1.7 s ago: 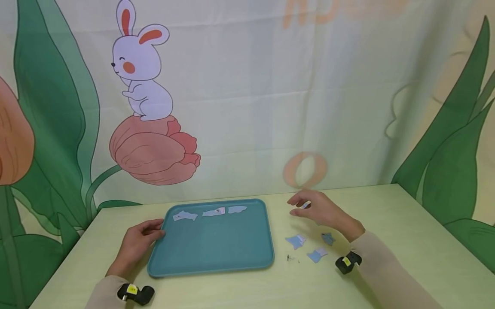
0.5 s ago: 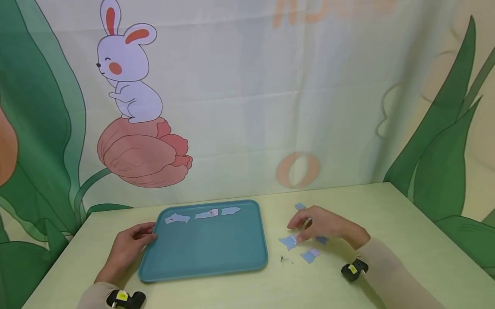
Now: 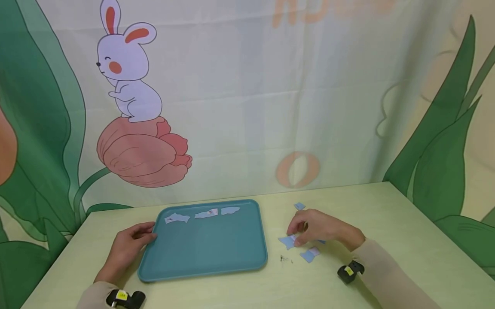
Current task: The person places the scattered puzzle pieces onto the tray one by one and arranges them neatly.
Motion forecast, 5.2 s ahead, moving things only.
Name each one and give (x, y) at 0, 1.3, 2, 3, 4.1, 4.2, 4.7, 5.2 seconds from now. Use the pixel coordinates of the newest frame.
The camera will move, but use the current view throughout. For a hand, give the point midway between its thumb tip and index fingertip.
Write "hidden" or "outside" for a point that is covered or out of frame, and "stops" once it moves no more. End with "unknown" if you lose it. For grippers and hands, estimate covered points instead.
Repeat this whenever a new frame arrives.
jagged blue and pink puzzle piece: (288, 241) (286, 237) (279, 227) (258, 208) (246, 207) stops
right hand: (288, 233) (285, 232) (278, 223) (256, 205) (247, 205) (246, 205) (247, 206) (250, 198)

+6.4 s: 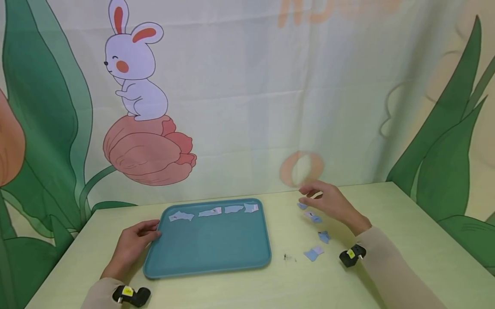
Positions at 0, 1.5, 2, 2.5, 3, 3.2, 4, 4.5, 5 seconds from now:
pink and blue puzzle piece with red mark: (314, 217) (312, 216) (311, 216) (310, 217) (311, 214) (309, 213) (282, 208) (252, 208) (226, 211)
right hand: (297, 193) (307, 211) (308, 212) (309, 213) (308, 210) (306, 209) (281, 205) (256, 206) (232, 208)

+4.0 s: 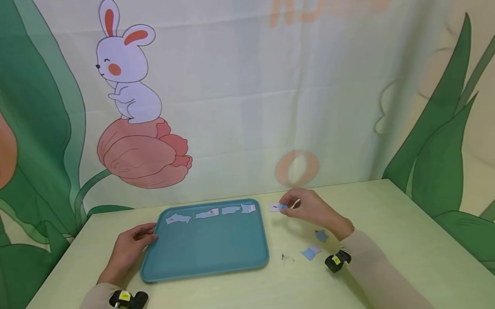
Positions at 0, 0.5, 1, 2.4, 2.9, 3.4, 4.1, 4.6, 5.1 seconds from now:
pink and blue puzzle piece with red mark: (278, 208) (249, 209) (223, 212) (176, 227) (175, 229) stops
right hand: (278, 205) (253, 206) (229, 209) (184, 221) (183, 223) (182, 224) (182, 224) (191, 219) (220, 210)

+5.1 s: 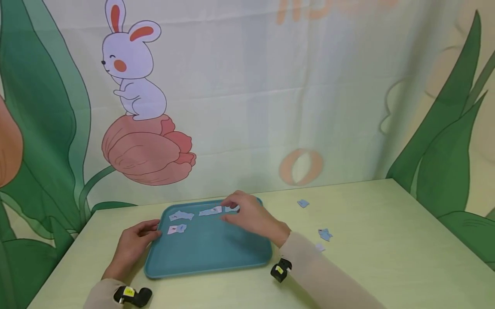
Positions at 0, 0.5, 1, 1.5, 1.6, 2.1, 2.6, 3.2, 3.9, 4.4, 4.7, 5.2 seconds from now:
oblong blue puzzle piece with pink end: (319, 247) (319, 247) (319, 247) (319, 247) (319, 247) (319, 247) (314, 251) (310, 247) (308, 244) (305, 238) (300, 235) (277, 225)
right hand: (223, 208) (257, 202) (284, 207) (300, 215) (301, 217) (307, 233) (311, 240) (308, 239) (307, 237) (304, 232) (300, 230) (278, 222)

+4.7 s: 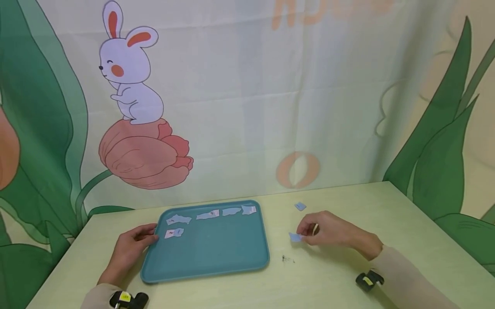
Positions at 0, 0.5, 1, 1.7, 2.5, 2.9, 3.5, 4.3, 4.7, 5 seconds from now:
oblong blue puzzle piece with pink end: (297, 238) (274, 228) (241, 218) (208, 220) (193, 228) stops
right hand: (297, 233) (275, 225) (244, 215) (214, 217) (200, 223) (201, 224) (200, 224) (205, 218) (225, 207) (240, 201)

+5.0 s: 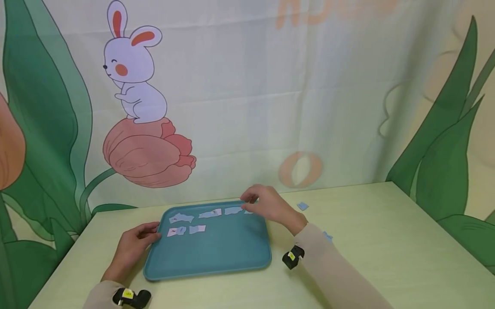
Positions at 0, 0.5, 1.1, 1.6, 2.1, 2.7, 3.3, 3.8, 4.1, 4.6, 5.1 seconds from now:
small square blue puzzle piece: (303, 206) (303, 206) (303, 206) (303, 206) (302, 206) (302, 208) (301, 209) (298, 206) (294, 203) (278, 201) (249, 203)
right hand: (242, 201) (265, 195) (282, 192) (293, 196) (297, 201) (298, 204) (297, 205) (295, 203) (293, 199) (275, 197) (250, 200)

